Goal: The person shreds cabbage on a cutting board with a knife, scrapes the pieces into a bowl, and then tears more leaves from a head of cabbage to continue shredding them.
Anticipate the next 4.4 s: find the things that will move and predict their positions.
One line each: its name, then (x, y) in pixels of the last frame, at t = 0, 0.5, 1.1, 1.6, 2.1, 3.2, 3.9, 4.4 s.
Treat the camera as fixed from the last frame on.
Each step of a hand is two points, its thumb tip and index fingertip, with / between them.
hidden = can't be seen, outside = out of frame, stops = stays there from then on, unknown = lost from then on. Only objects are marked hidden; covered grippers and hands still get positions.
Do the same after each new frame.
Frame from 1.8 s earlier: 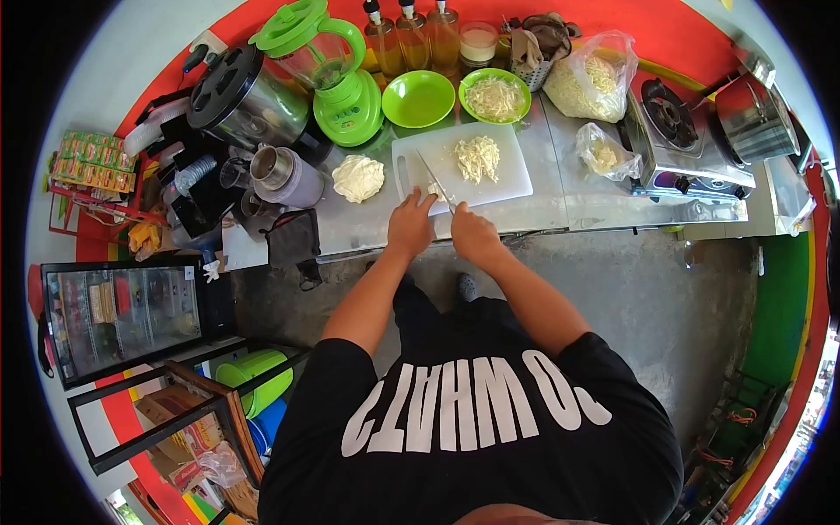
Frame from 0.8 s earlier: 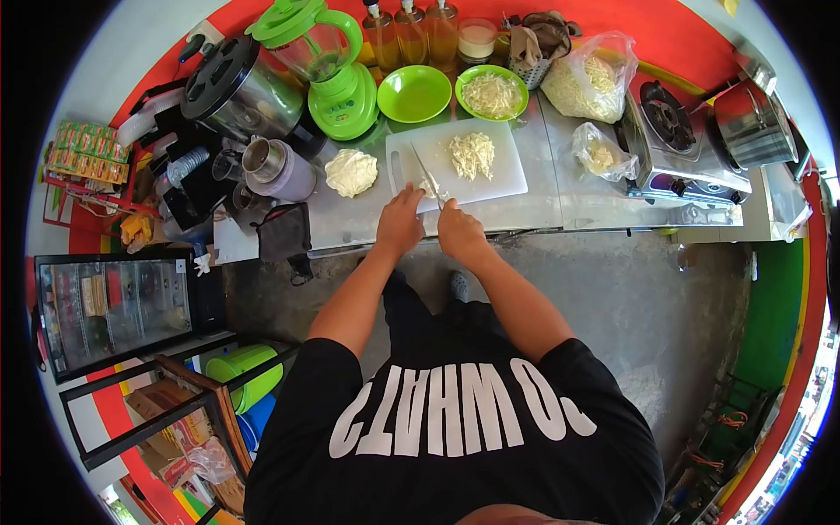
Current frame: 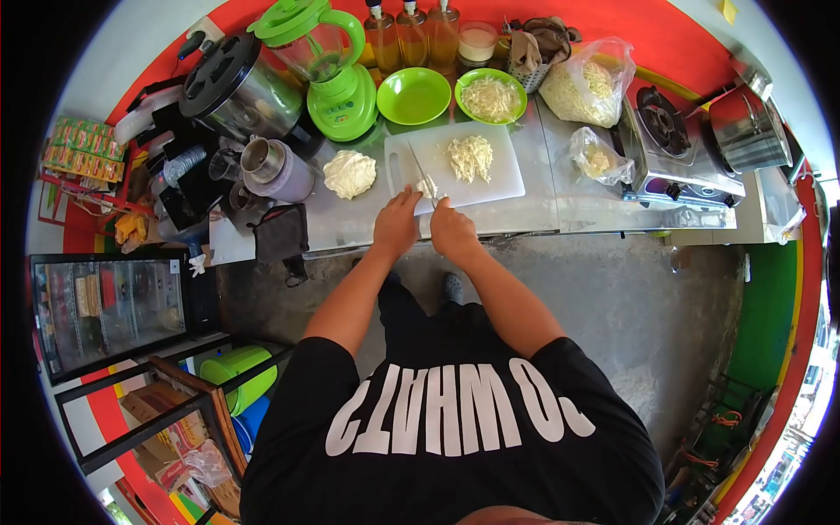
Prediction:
kitchen knife: (425, 179) (423, 185) (422, 195) (420, 192) (417, 188) (453, 177) (472, 178) (495, 171)
left hand: (409, 219)/(420, 194) (408, 221)/(420, 193) (408, 222)/(418, 195) (406, 224)/(418, 196) (404, 224)/(416, 198) (399, 209)/(393, 188) (399, 198)/(385, 193) (400, 200)/(381, 193)
right hand: (441, 226)/(448, 210) (437, 228)/(444, 211) (432, 239)/(442, 220) (434, 237)/(441, 221) (431, 235)/(439, 218) (474, 221)/(479, 208) (494, 213)/(502, 206) (507, 203)/(516, 190)

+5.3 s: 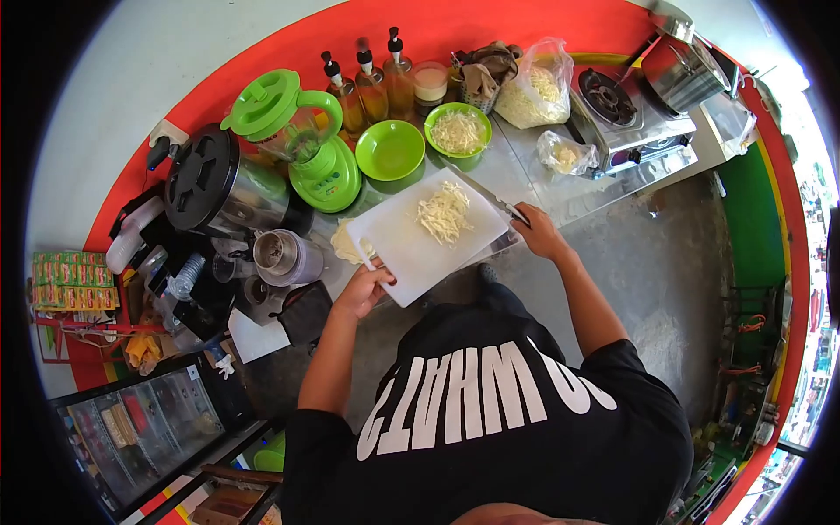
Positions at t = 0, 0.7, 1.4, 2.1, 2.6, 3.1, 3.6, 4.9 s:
kitchen knife: (492, 198) (481, 176) (498, 138) (484, 128) (477, 126) (475, 129) (493, 136) (490, 127)
white cutting board: (428, 234) (437, 166) (460, 154) (472, 151) (474, 146) (475, 145) (471, 154) (475, 153)
pile of shredded cabbage: (445, 213) (439, 147) (453, 131) stops
left hand: (390, 278)/(397, 260) (414, 217)/(414, 195) (448, 204)/(443, 187) (458, 199)/(455, 185) (455, 191)/(453, 180) (453, 187)/(450, 175) (450, 211)/(445, 196) (456, 214)/(452, 197)
right hand: (514, 222)/(516, 214) (523, 188)/(518, 182) (532, 148)/(529, 146) (516, 138)/(511, 138) (506, 134)/(503, 137) (503, 137)/(499, 139) (525, 140)/(522, 141) (516, 136)/(512, 136)

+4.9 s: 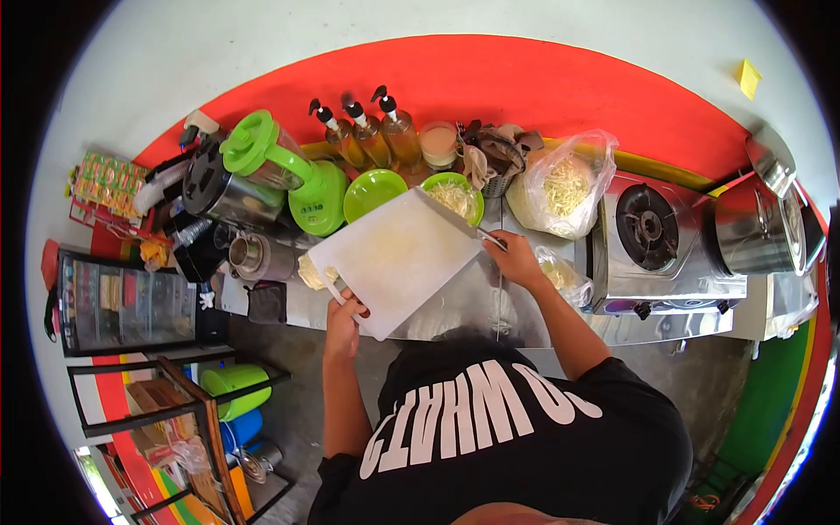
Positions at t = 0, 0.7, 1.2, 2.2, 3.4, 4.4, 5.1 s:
kitchen knife: (462, 223) (436, 240) (450, 227) (466, 319) (475, 287) (475, 296) (475, 296)
white cutting board: (396, 260) (391, 263) (378, 258) (397, 324) (416, 296) stops
left hand: (360, 306)/(370, 287) (361, 307)/(371, 286) (346, 294)/(357, 278) (347, 335)/(361, 327) (376, 333)/(365, 306) (314, 282)/(306, 260) (314, 269)/(313, 262)
right hand: (485, 245)/(486, 241) (472, 259)/(470, 260) (463, 259)/(468, 254) (455, 351)/(459, 348) (463, 326)/(476, 305) (318, 273)/(326, 243) (316, 289)/(343, 265)

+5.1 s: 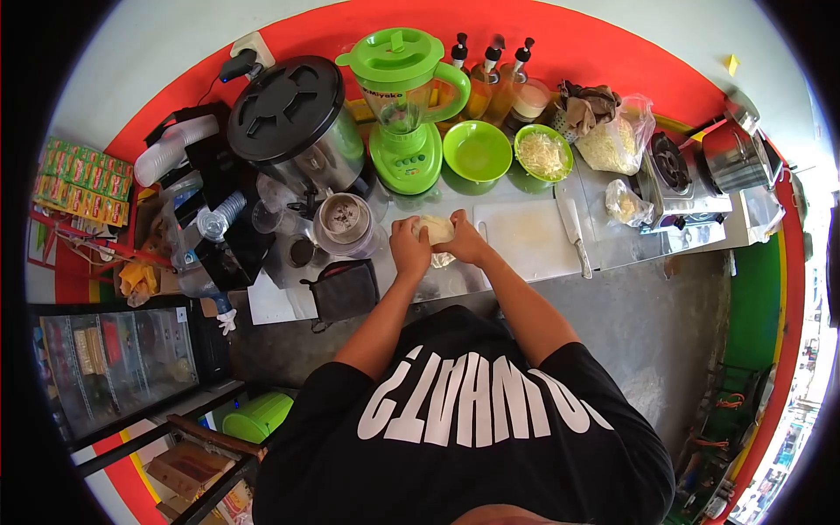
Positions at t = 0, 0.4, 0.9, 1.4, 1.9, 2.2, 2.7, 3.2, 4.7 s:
head of cabbage: (434, 234) (468, 192) (566, 173) (615, 187) (625, 187) (628, 186) (630, 184) (632, 187) (614, 189)
left hand: (425, 228)/(419, 222) (453, 195)/(442, 190) (559, 170)/(548, 165) (606, 174)/(599, 172) (621, 205)/(613, 179) (629, 214)/(625, 194) (637, 219)/(625, 191) (631, 216)/(628, 205) (620, 217)/(616, 199)
right hand: (431, 251)/(452, 220) (465, 217)/(484, 177) (551, 194)/(579, 151) (616, 213)/(612, 146) (654, 200)/(625, 146) (653, 193)/(630, 148) (639, 189)/(636, 152) (639, 184)/(639, 158) (623, 171)/(616, 159)

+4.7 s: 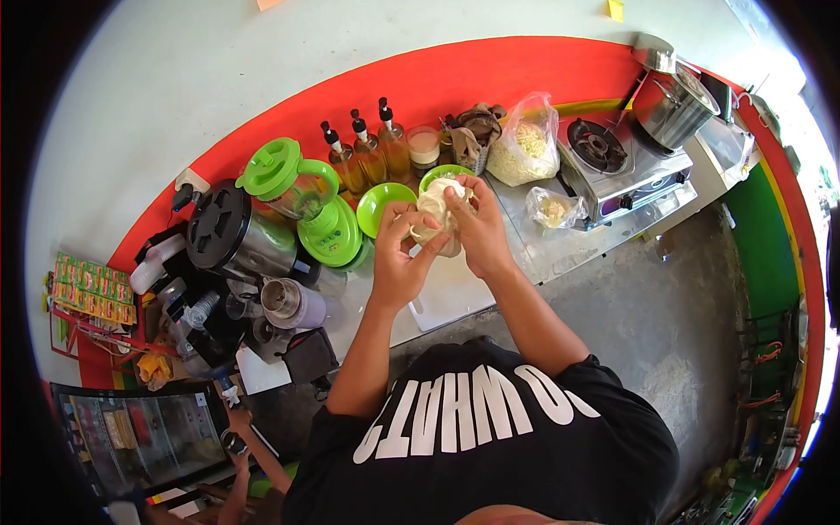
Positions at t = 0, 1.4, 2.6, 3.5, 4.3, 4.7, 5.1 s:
head of cabbage: (444, 213) (614, 248) (648, 264) (624, 264) (628, 263) (628, 270) (610, 275)
bunch of cabbage leaves: hidden hidden hidden hidden (609, 247) (598, 250) (553, 236)
left hand: (448, 238)/(436, 224) (611, 281)/(612, 250) (633, 282)/(632, 266) (607, 287)/(610, 253) (614, 279)/(619, 251) (602, 275)/(607, 253) (561, 255)/(562, 238)
right hand: (446, 191)/(452, 181) (632, 234)/(608, 225) (659, 257)/(658, 255) (653, 259)/(643, 262) (619, 262)/(637, 263) (624, 269)/(644, 269) (612, 273)/(628, 276)

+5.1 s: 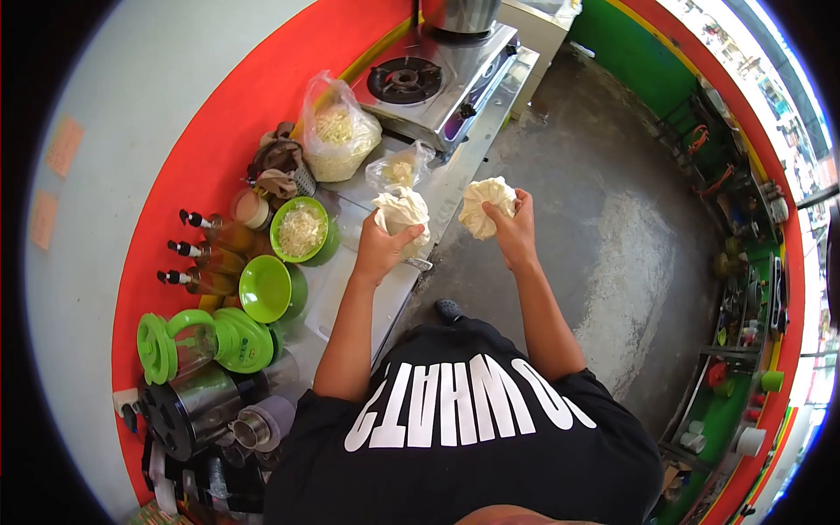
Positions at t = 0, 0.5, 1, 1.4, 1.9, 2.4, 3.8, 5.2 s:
kitchen knife: (379, 248) (379, 248) (379, 248) (379, 248) (379, 248) (379, 248) (399, 218) (360, 262)
head of cabbage: (487, 206) (395, 243) (378, 255) (355, 292) (310, 355) (301, 353) stops
bunch of cabbage leaves: (402, 217) (335, 284) (328, 309) (297, 342) (266, 389) (265, 384) (365, 266) (349, 285)
left hand: (421, 229)/(412, 210) (353, 289)/(339, 278) (343, 308)/(328, 300) (310, 347)/(300, 335) (272, 390)/(264, 383) (272, 388)/(264, 379) (365, 259)/(364, 252) (366, 287)/(358, 277)
right hand: (487, 203)/(508, 190) (387, 246)/(400, 223) (374, 261)/(375, 236) (358, 309)/(344, 287) (318, 369)/(298, 366) (314, 378)/(298, 374) (420, 242)/(427, 222) (389, 260)/(389, 249)

